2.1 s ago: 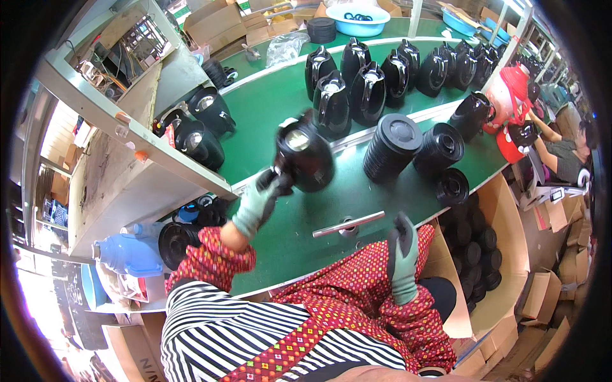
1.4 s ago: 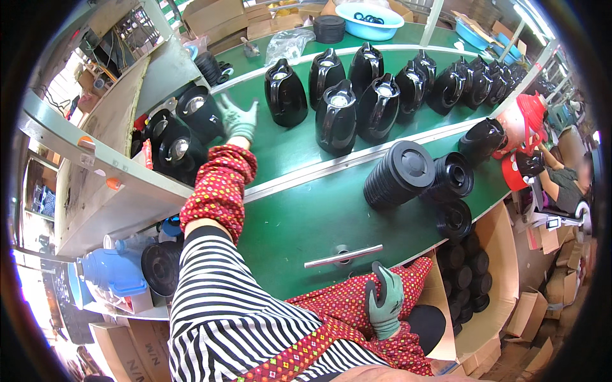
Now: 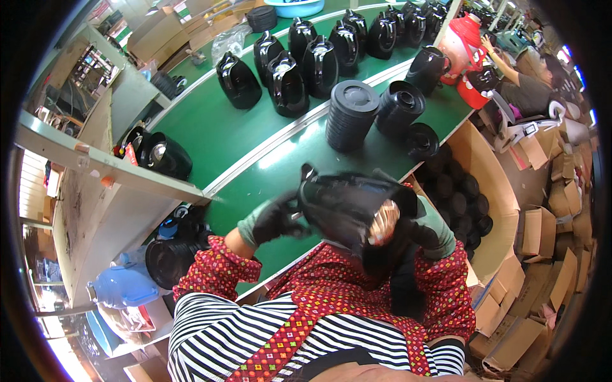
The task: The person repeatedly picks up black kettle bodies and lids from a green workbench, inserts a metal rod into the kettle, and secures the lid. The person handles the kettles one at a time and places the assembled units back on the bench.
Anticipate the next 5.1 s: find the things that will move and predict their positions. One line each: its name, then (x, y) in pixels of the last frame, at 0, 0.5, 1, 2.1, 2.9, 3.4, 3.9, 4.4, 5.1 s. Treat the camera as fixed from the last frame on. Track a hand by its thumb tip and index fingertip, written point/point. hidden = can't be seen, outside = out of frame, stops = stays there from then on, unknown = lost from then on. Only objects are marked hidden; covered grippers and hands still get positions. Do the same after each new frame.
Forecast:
black kettle body: (356, 210) (320, 235) (306, 204) (390, 231) (386, 253) (394, 270) (390, 269) (411, 271) (423, 266)
round black plastic lid: (356, 97) (354, 98) (357, 114) (444, 232) (429, 263) (434, 281) (426, 287) (445, 288) (459, 284)
left hand: (292, 212)/(307, 196) (321, 222)/(338, 206) (299, 194)/(319, 183) (364, 228)/(358, 187) (360, 231)/(367, 211) (365, 252)/(377, 222) (364, 253)/(377, 232) (372, 257)/(386, 216) (370, 207)/(388, 207)
right hand: (391, 227)/(373, 184) (343, 140)/(342, 111) (346, 131)/(359, 91) (457, 228)/(445, 196) (443, 235)/(413, 224) (451, 245)/(419, 232) (445, 262)/(424, 235) (455, 279)/(446, 238) (462, 282)/(462, 246)

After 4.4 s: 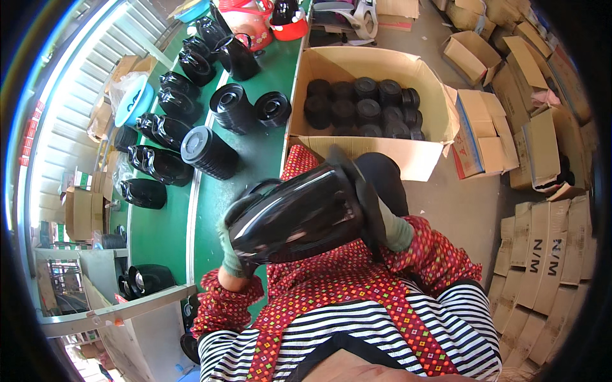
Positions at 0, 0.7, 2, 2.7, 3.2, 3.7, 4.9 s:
black kettle body: (296, 215) (302, 204) (335, 225) (303, 149) (310, 165) (317, 180) (317, 180)
round black plastic lid: (354, 196) (364, 181) (328, 190) (311, 162) stops
metal T-handle wrench: hidden hidden (247, 215) (292, 138) (312, 146) (309, 140) (311, 154)
left hand: (270, 231)/(259, 194) (252, 197)/(269, 183) (254, 237)/(232, 210) (280, 171)/(286, 144) (365, 183)/(363, 166) (254, 165)/(281, 186) (304, 162)/(309, 149)
right hand: (350, 181)/(326, 157) (369, 175)/(348, 147) (331, 191)/(319, 186) (307, 151)/(293, 136) (314, 174)/(300, 162) (333, 180)/(332, 157) (331, 168)/(316, 133)

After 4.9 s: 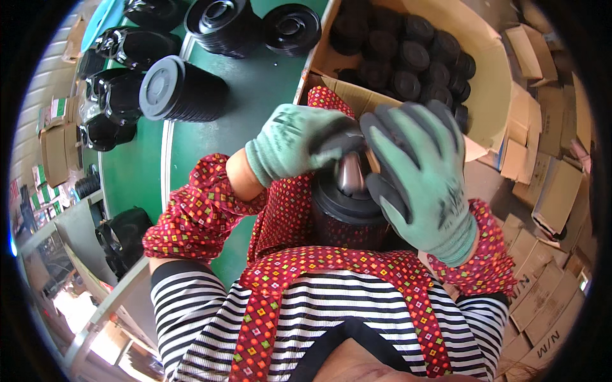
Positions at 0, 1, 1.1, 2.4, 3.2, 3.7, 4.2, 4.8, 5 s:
black kettle body: (350, 229) (134, 193) (130, 185) (131, 125) stops
black kettle body: (127, 234) (127, 234) (127, 234) (148, 220) (203, 228) (194, 210) (216, 221) (263, 243) (288, 251)
round black plastic lid: (162, 88) (162, 88) (162, 88) (162, 88) (162, 88) (175, 73) (230, 204) (355, 218) (387, 229)
metal T-handle wrench: (356, 164) (240, 152) stops
left hand: (331, 141)/(342, 120) (161, 203)/(162, 190) (155, 191)/(156, 181) (188, 236)/(174, 232) (226, 223)/(224, 165) (214, 226)/(212, 183) (251, 226)/(251, 184) (234, 221)/(221, 190) (247, 232)/(229, 201)
right hand: (377, 188)/(374, 128) (265, 148)/(263, 130) (267, 152)/(265, 133) (186, 196)/(200, 148) (221, 187)/(217, 164) (180, 99)/(160, 62) (248, 240)/(233, 148) (351, 185)/(332, 140) (375, 183)/(319, 173)

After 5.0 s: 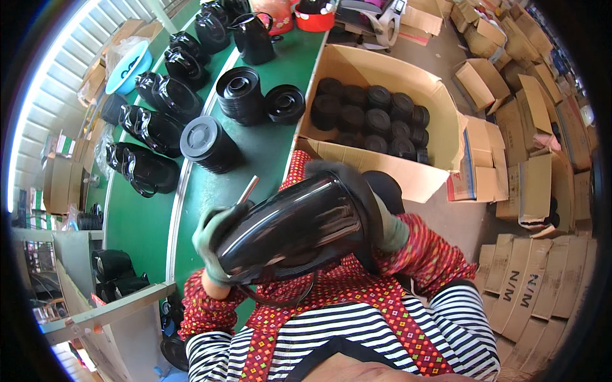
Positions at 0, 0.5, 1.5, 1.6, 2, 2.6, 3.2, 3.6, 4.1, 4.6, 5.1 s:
black kettle body: (292, 229) (313, 234) (306, 211) (308, 214) (335, 206) (336, 248) (336, 217) stops
round black plastic lid: (361, 208) (363, 209) (366, 195) (366, 202) (339, 161) (329, 220) (329, 215) stops
metal T-handle wrench: (246, 194) (246, 194) (246, 194) (246, 194) (246, 194) (239, 208) (316, 178) (321, 183) (324, 194) (322, 188) (322, 202)
left hand: (256, 237)/(243, 212) (273, 241)/(258, 209) (257, 205)/(263, 188) (259, 201)/(260, 189) (324, 256)/(342, 234) (231, 227)/(226, 202) (300, 201)/(304, 164) (378, 226)/(380, 204) (366, 263)/(377, 238) (262, 223)/(290, 239) (306, 209)/(304, 159)
right hand: (346, 180)/(308, 186) (346, 172)/(320, 179) (366, 174)/(340, 161) (362, 172)/(337, 164) (350, 155)/(337, 154) (346, 215)/(346, 212) (321, 167)/(310, 153) (307, 183)/(302, 188) (308, 196)/(301, 192) (320, 188)/(323, 177) (318, 185)/(325, 180)

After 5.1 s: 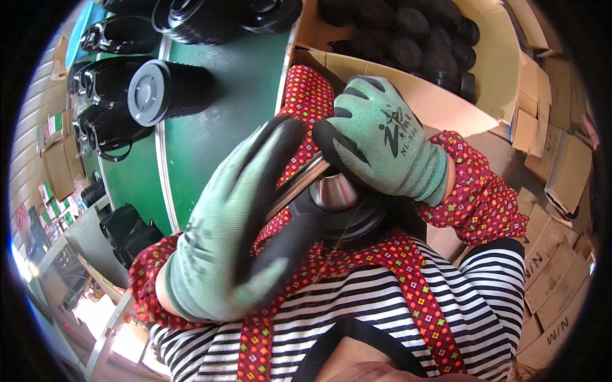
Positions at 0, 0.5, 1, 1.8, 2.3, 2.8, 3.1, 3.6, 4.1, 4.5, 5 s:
black kettle body: (344, 241) (344, 241) (344, 241) (349, 227) (355, 221) stops
round black plastic lid: (338, 210) (338, 210) (338, 210) (348, 169) (348, 181) stops
metal T-handle wrench: (325, 174) (319, 166) (325, 167) (343, 105) (351, 149) (333, 144) (357, 167) (353, 166) (350, 165) (348, 165) (359, 126)
left hand: (292, 222)/(288, 128) (316, 149)/(326, 128) (322, 145)/(339, 113) (327, 196)/(325, 156) (320, 223)/(295, 129) (413, 173)/(419, 127) (342, 253)/(367, 214) (387, 196)/(397, 104) (368, 166)/(343, 90) (331, 148)/(309, 107) (320, 154)/(341, 119)
right hand: (320, 146)/(333, 132) (347, 182)/(341, 148) (342, 164)/(350, 142) (344, 76)/(344, 70) (334, 115)/(320, 99) (324, 139)/(307, 125) (334, 127)/(320, 109) (333, 149)/(320, 124) (320, 133)/(319, 121) (325, 132)/(327, 122) (349, 169)/(373, 122)

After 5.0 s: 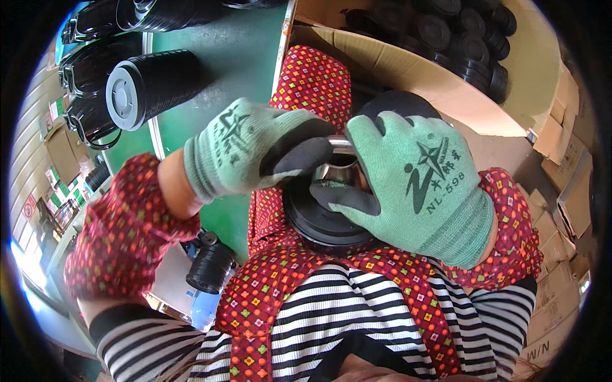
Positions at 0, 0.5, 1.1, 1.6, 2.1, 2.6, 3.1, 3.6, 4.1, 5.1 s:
black kettle body: (330, 246) (330, 246) (330, 246) (330, 246) (329, 226) (186, 209) (105, 140) stops
black kettle body: (125, 201) (125, 201) (125, 201) (125, 201) (125, 201) (125, 201) (125, 201) (125, 201) (113, 190) (210, 239)
round black plastic lid: (327, 215) (327, 215) (327, 215) (327, 215) (330, 175) hidden hidden hidden hidden hidden
metal T-handle wrench: (339, 156) (343, 167) (348, 162) (329, 138) (222, 142) (216, 154) (210, 167) stops
left hand: (302, 171)/(327, 132) (311, 151)/(329, 120) (332, 153)/(347, 120) (301, 108)/(308, 92) (226, 149)/(217, 149) (213, 241)/(199, 218) (109, 136)/(114, 132) (118, 171)/(112, 197) (125, 180)/(118, 186) (209, 234)/(219, 171)
right hand: (331, 194)/(364, 139) (328, 193)/(365, 140) (332, 187)/(377, 147) (355, 177)/(342, 124) (355, 186)/(351, 149) (233, 112)/(222, 107) (266, 165)/(242, 146) (268, 165)/(246, 146) (226, 174)/(204, 148) (212, 240)/(214, 188)

